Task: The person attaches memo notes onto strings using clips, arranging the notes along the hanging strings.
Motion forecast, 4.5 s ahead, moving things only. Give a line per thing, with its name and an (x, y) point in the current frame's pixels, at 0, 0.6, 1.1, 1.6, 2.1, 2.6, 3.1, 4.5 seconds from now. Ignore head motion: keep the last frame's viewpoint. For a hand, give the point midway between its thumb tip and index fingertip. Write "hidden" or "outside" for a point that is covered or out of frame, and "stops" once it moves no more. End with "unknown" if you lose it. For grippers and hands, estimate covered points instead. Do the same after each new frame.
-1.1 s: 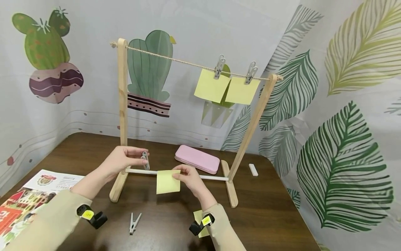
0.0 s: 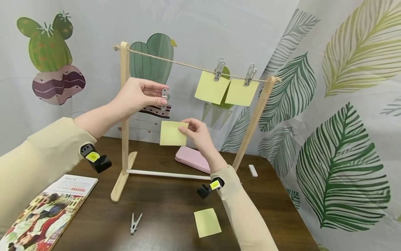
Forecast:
yellow memo note: (173, 133) (178, 101) (181, 89) (182, 87) stops
gray clothespin clip: (164, 100) (179, 69) (186, 60) (188, 56) (190, 60) (189, 63) stops
left hand: (168, 95) (184, 63) (194, 51) (196, 46) (197, 48) (196, 51) (196, 55) (193, 59)
right hand: (179, 126) (187, 93) (190, 82) (192, 79) (193, 76) (193, 76) (194, 76) (190, 90)

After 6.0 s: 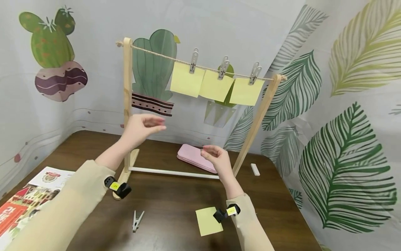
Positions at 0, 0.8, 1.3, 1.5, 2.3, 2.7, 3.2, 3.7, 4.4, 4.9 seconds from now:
yellow memo note: (209, 221) (209, 221) (209, 221) (209, 221) (208, 220) (208, 220) (209, 214) (202, 203) (198, 202) (197, 203)
left hand: (165, 123) (149, 174) (149, 193) (148, 196) (147, 194) (148, 195) (145, 198) (141, 212) (141, 218) (143, 214)
right hand: (203, 150) (204, 182) (208, 196) (209, 200) (211, 216) (211, 218) (211, 210) (205, 205) (201, 202) (200, 203)

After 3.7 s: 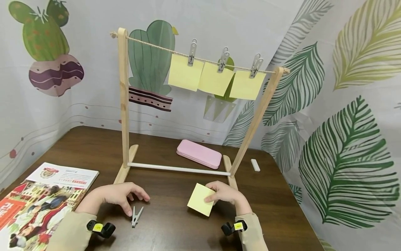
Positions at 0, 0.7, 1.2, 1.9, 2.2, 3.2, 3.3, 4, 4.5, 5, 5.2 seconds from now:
yellow memo note: (201, 199) (198, 199) (197, 199) (198, 198) (197, 198) (191, 193) (191, 192) (182, 182) (174, 168) (170, 141) (167, 131)
gray clothespin clip: (136, 218) (136, 217) (140, 217) (142, 206) (143, 202) (145, 182) (145, 181) (145, 168) (143, 145) (143, 113) (145, 102)
left hand: (140, 208) (140, 214) (142, 210) (145, 201) (147, 196) (147, 176) (146, 175) (146, 164) (146, 143) (147, 111) (149, 99)
right hand: (204, 201) (201, 198) (200, 199) (201, 198) (200, 198) (195, 192) (194, 191) (186, 181) (178, 168) (176, 144) (174, 134)

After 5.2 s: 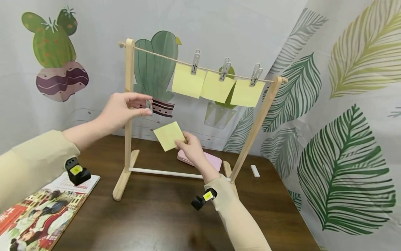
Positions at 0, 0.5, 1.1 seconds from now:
yellow memo note: (169, 136) (163, 114) (158, 90)
gray clothespin clip: (149, 107) (157, 78) (155, 46)
left hand: (153, 105) (161, 73) (160, 36)
right hand: (176, 139) (169, 118) (164, 95)

